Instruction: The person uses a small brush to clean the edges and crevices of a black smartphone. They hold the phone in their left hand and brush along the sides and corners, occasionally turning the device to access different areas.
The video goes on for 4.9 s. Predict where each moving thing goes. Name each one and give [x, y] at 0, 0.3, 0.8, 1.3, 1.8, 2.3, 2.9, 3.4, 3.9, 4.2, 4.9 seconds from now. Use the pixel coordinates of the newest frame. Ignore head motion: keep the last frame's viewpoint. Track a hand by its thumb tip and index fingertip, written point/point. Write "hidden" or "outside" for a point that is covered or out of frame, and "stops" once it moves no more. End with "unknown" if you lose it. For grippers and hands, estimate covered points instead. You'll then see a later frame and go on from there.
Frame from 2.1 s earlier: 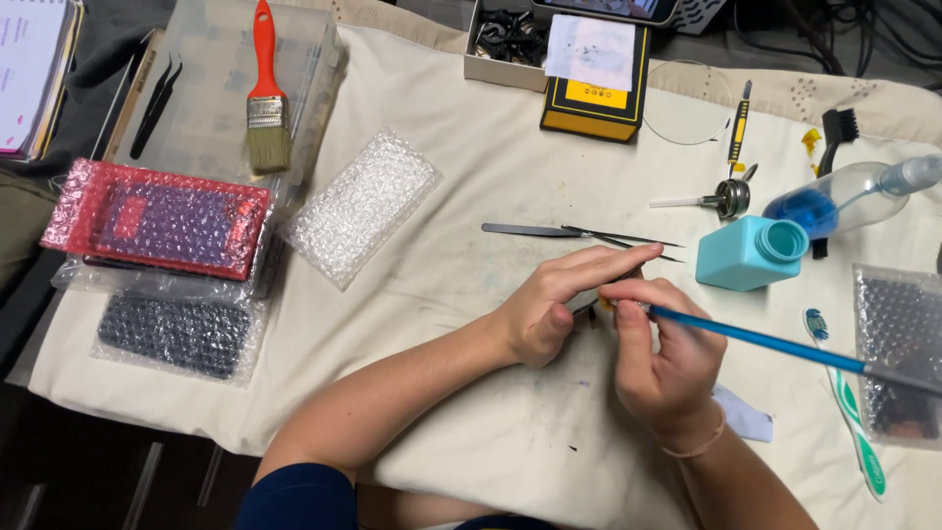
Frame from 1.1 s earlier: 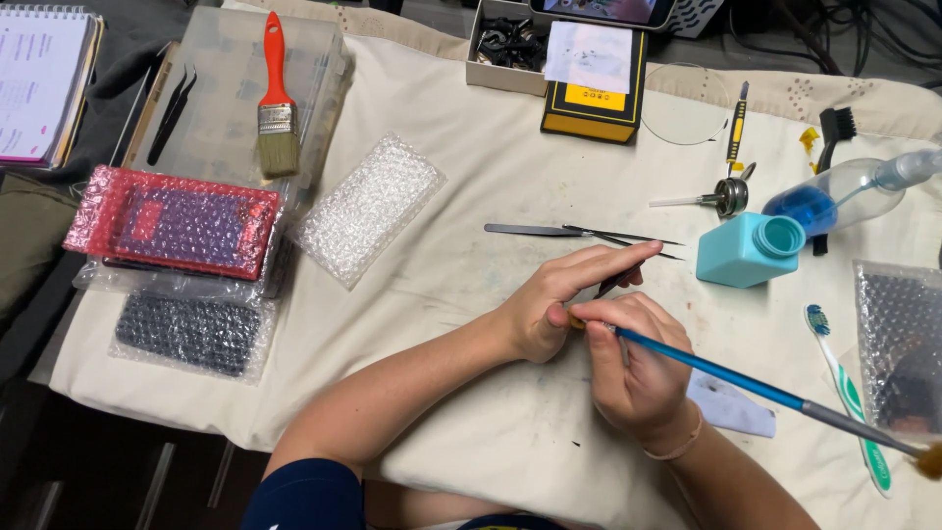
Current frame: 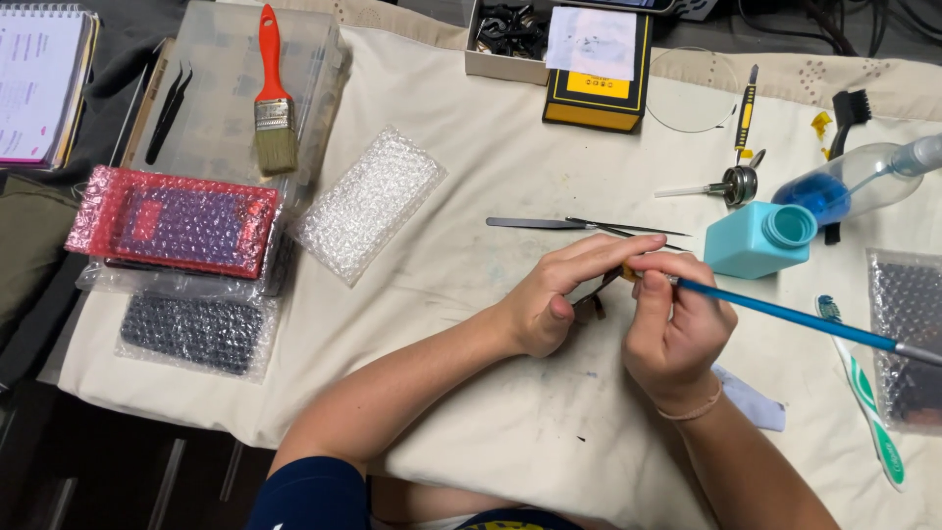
thin blue-handled paintbrush: [802, 318] [814, 309] [828, 291] [830, 291] [790, 325] [747, 369] [723, 393] [764, 368] [781, 343] [778, 347] [787, 335]
left hand: [549, 309]/[660, 227] [551, 308]/[657, 238] [552, 310]/[651, 230] [558, 313]/[659, 235] [554, 305]/[654, 230] [563, 311]/[661, 231] [546, 317]/[658, 231] [564, 321]/[666, 234] [585, 314]/[664, 235] [586, 313]/[667, 236] [575, 310]/[661, 230]
right hand: [659, 263]/[635, 265] [672, 260]/[647, 264] [684, 248]/[658, 249] [685, 246]/[656, 250] [643, 272]/[619, 278] [605, 306]/[585, 298] [587, 324]/[571, 309] [615, 315]/[596, 304] [632, 299]/[609, 297] [629, 306]/[608, 302] [636, 279]/[615, 280]

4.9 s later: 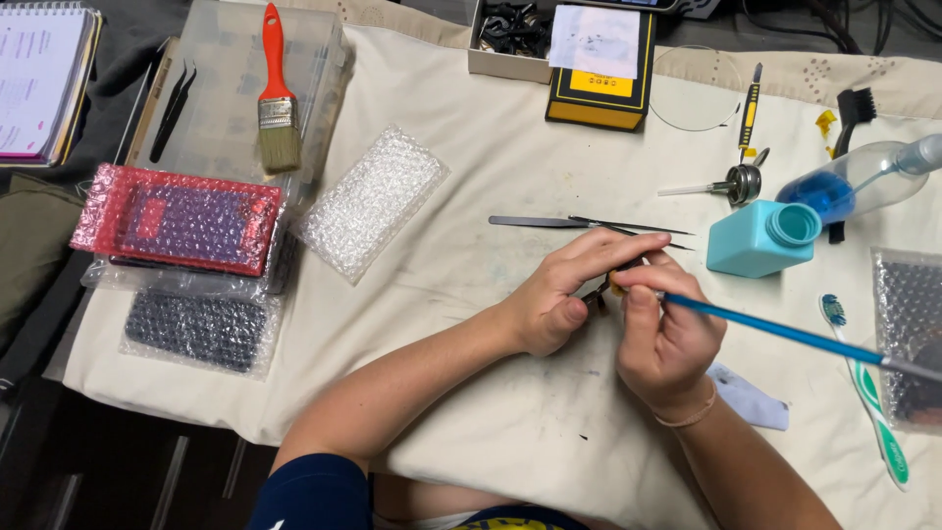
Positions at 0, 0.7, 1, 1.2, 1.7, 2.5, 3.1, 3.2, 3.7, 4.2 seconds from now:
thin blue-handled paintbrush: [789, 333] [807, 316] [829, 286] [829, 283] [828, 286] [783, 330] [748, 371] [755, 354] [739, 367] [781, 342]
right hand: [637, 277]/[616, 278] [664, 257]/[643, 263] [684, 242]/[658, 245] [682, 242]/[659, 244] [683, 243]/[660, 246] [636, 279]/[617, 281] [606, 306]/[590, 299] [611, 303]/[595, 298] [595, 311]/[578, 304] [629, 292]/[607, 286]

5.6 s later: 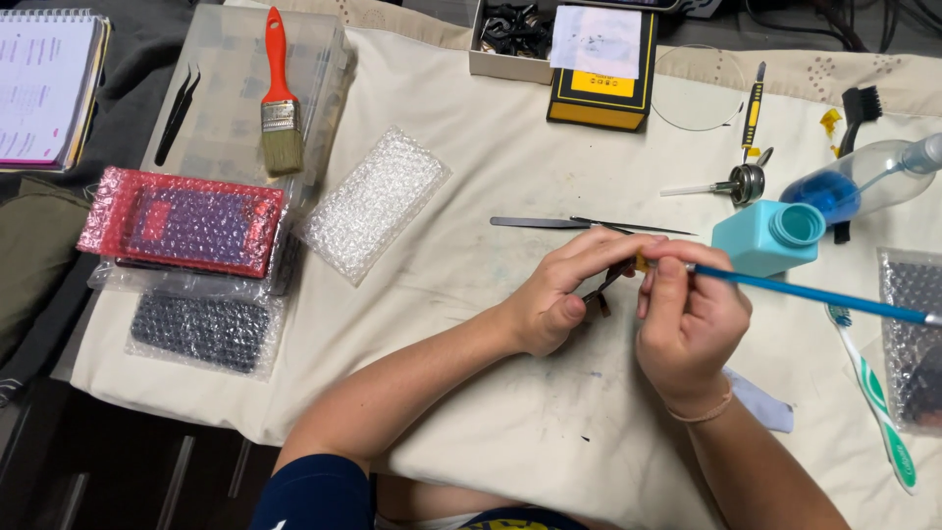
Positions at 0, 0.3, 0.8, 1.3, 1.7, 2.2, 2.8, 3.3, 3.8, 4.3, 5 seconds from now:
black smartphone: [603, 281] [603, 281] [604, 279] [603, 280] [613, 265] [600, 258] [602, 271] stops
thin blue-handled paintbrush: [821, 296] [789, 335] [760, 346] [743, 426] [868, 297] [833, 256] [809, 260] [798, 263] [771, 254] [735, 268] [691, 302]
left hand: [576, 305]/[655, 234] [574, 302]/[659, 228] [572, 303]/[656, 229] [554, 319]/[610, 186] [593, 334]/[593, 223] [540, 285]/[567, 256] [545, 297]/[582, 267] [547, 300]/[582, 269] [548, 299]/[584, 269] [550, 302]/[585, 272] [561, 307]/[595, 269]
right hand: [676, 248]/[650, 250] [642, 267]/[621, 268] [612, 296]/[594, 293] [619, 345]/[598, 324] [722, 238]/[702, 228] [714, 224]/[689, 222] [705, 239]/[685, 239] [698, 237]/[682, 238] [679, 242]/[661, 249] [643, 255]/[627, 259] [610, 280]/[599, 280]

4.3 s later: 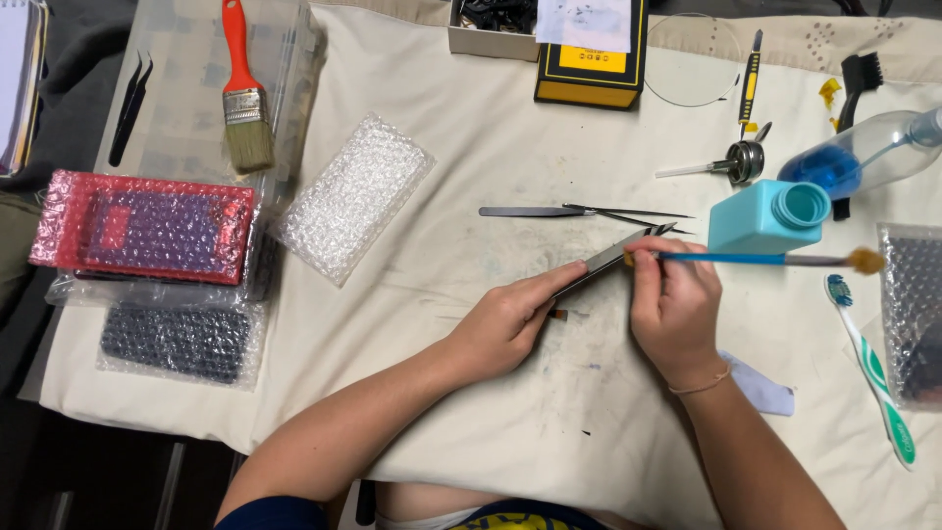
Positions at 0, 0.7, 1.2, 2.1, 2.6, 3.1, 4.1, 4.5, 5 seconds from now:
thin blue-handled paintbrush: [740, 258] [696, 294] [659, 327] [614, 374] [624, 366] [645, 345] [679, 329] [693, 325] [698, 314]
right hand: [643, 246]/[626, 250] [609, 274]/[598, 274] [577, 299]/[567, 293] [537, 324]/[533, 310] [542, 319]/[538, 307] [556, 302]/[554, 296] [578, 291]/[571, 284] [586, 288]/[577, 282] [600, 272]/[589, 264]

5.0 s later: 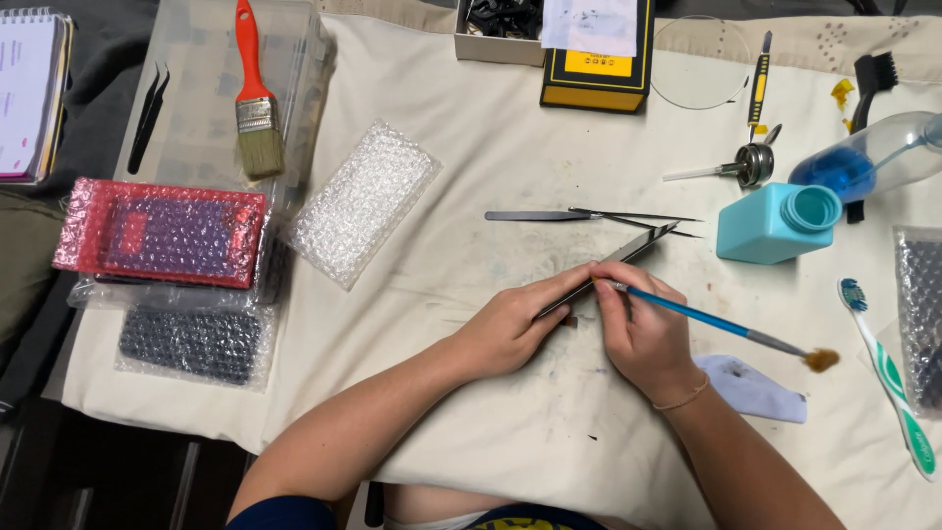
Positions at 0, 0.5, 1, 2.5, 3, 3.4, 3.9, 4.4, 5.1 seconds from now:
thin blue-handled paintbrush: [705, 318] [724, 299] [757, 281] [760, 278] [739, 287] [703, 313] [678, 325] [657, 340] [611, 371]
right hand: [605, 277]/[594, 268] [625, 261]/[616, 255] [647, 249]/[639, 242] [653, 240]/[645, 233] [635, 256]/[628, 249] [607, 271]/[599, 264] [594, 277]/[591, 269] [572, 297]/[571, 286] [540, 316]/[540, 310]

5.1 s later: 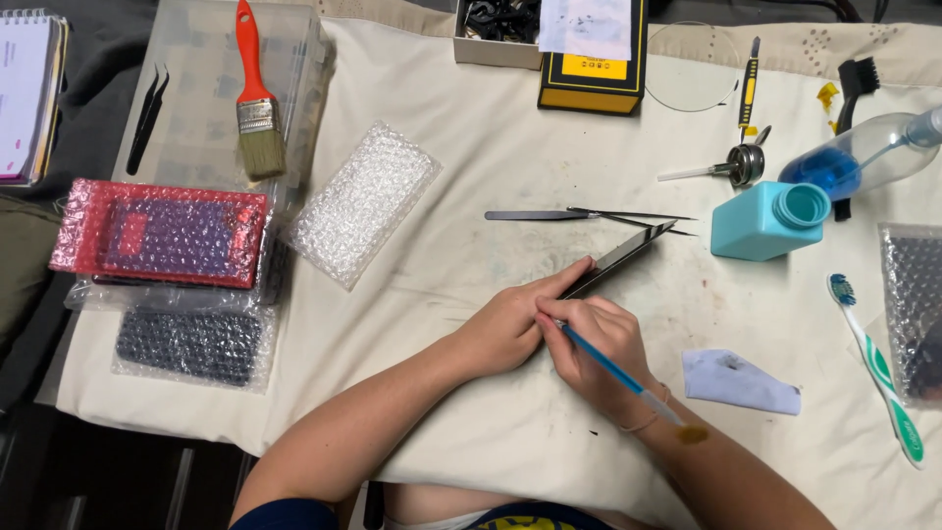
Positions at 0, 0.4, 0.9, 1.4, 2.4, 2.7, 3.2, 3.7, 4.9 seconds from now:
thin blue-handled paintbrush: [609, 365] [612, 368] [629, 351] [672, 317] [754, 274] [758, 272] [784, 263] [771, 274] [685, 318]
right hand: [539, 312]/[539, 306] [542, 313]/[544, 305] [559, 303]/[558, 295] [590, 276]/[586, 270] [651, 231]/[643, 226] [655, 231]/[646, 227] [674, 220]/[664, 217] [665, 229]/[660, 225] [594, 275]/[591, 267]

